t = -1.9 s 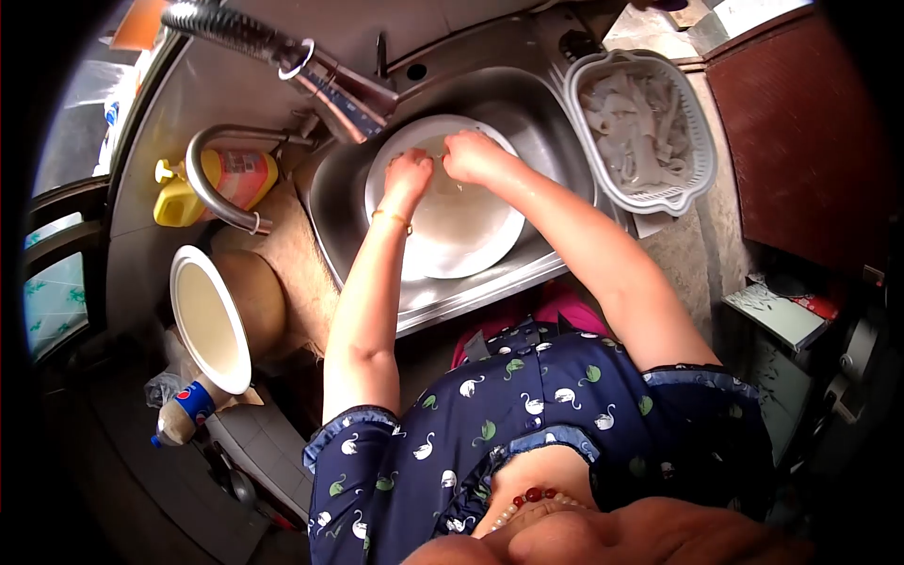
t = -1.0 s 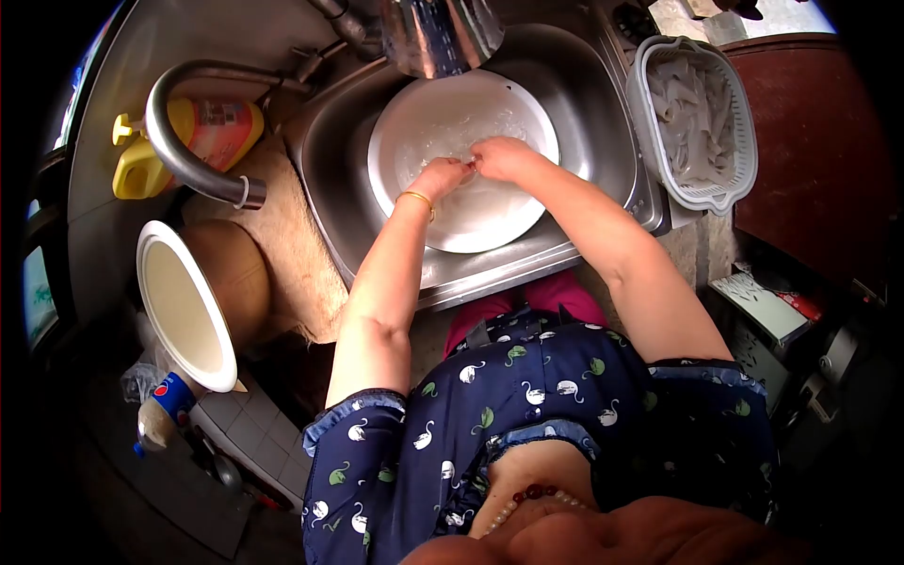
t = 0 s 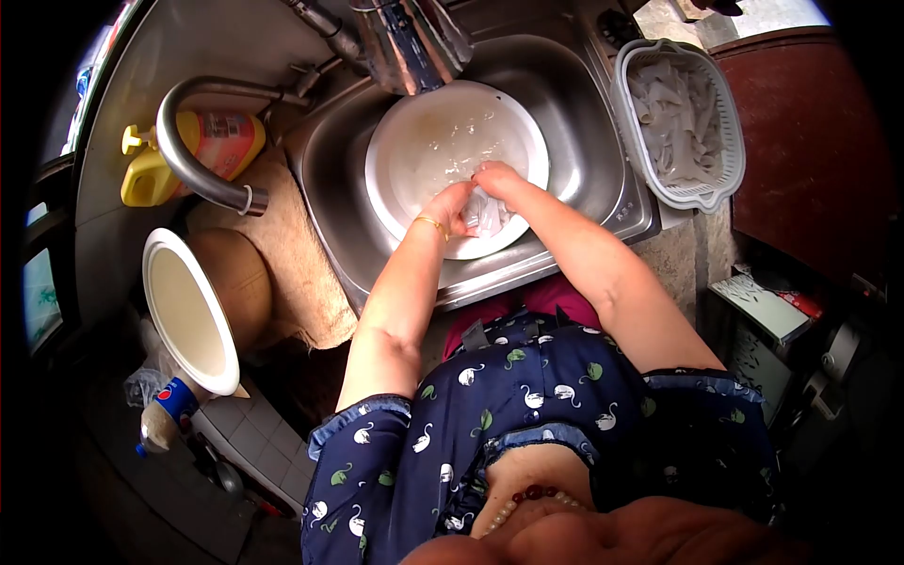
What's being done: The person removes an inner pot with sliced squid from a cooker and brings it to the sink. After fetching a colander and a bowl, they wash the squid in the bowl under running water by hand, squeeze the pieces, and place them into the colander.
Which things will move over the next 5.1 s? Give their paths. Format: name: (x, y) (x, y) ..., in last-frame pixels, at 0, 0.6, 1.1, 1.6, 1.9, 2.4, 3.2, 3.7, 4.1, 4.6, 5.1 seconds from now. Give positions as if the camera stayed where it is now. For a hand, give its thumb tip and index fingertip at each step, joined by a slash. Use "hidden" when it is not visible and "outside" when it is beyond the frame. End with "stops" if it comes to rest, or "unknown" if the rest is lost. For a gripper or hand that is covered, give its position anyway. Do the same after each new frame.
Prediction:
handful of squid slices: (483, 213) (468, 197) (459, 192) (466, 197) (532, 158) (703, 115) hidden hidden hidden hidden hidden
handful of squid slices: hidden hidden hidden hidden hidden hidden hidden hidden hidden (462, 193) (474, 218)
left hand: (477, 181)/(489, 190) (463, 164)/(482, 170) (447, 134)/(471, 148) (457, 148)/(485, 154) (523, 90)/(554, 104) (726, 94)/(713, 100) (631, 109)/(631, 92) (428, 141)/(425, 122) (443, 156)/(444, 149) (457, 187)/(459, 193) (471, 200)/(481, 206)
right hand: (474, 181)/(475, 179) (462, 158)/(465, 155) (453, 139)/(451, 130) (461, 142)/(462, 140) (533, 84)/(529, 82) (725, 92)/(711, 84) (708, 91)/(704, 80) (471, 135)/(475, 124) (465, 150)/(464, 141) (467, 178)/(466, 174) (469, 194)/(470, 196)

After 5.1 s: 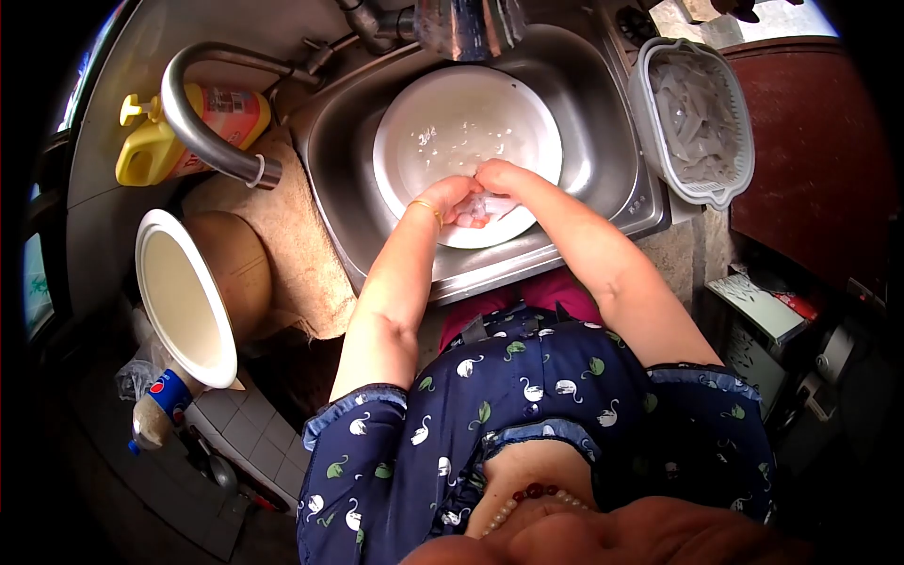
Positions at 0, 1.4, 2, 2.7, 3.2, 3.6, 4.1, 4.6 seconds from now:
white enamel bowl: (468, 157) (468, 157) (468, 157) (468, 157) (467, 156) (455, 164) (449, 173) (446, 178)
handful of squid slices: (483, 206) (642, 118) (741, 124) hidden hidden hidden hidden hidden
left hand: (482, 187)/(492, 194) (654, 85)/(671, 107) (745, 132)/(731, 107) (394, 198)/(381, 190) (397, 206)/(389, 194) (390, 205)/(388, 197) (398, 233)/(405, 215) (393, 247)/(403, 230)
right hand: (479, 182)/(478, 185) (652, 65)/(640, 68) (757, 105)/(743, 91) (565, 130)/(566, 112) (544, 106)/(537, 100) (537, 117)/(532, 111) (531, 114)/(523, 108) (530, 116)/(521, 109)

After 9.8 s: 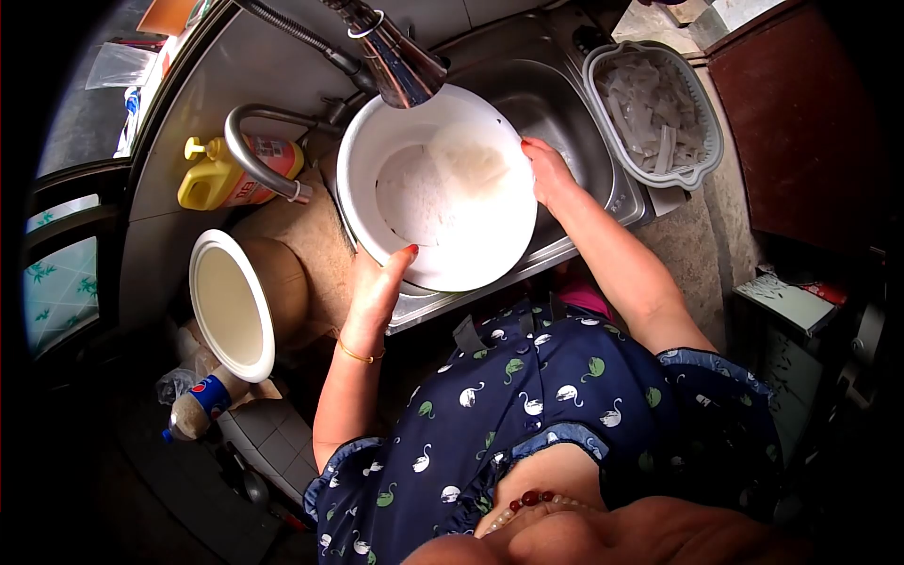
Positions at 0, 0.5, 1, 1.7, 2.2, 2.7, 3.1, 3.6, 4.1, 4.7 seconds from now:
left hand: (411, 251)/(407, 224) (425, 246)/(398, 215) (423, 251)/(412, 227) (428, 250)/(426, 230) (423, 248)/(414, 223) (422, 250)/(404, 218) stops
right hand: (520, 142)/(509, 140) (524, 148)/(515, 143) (532, 150)/(525, 144) (528, 149)/(521, 146) (531, 153)/(525, 151) (528, 156)/(532, 128) (521, 162)/(531, 125) stops

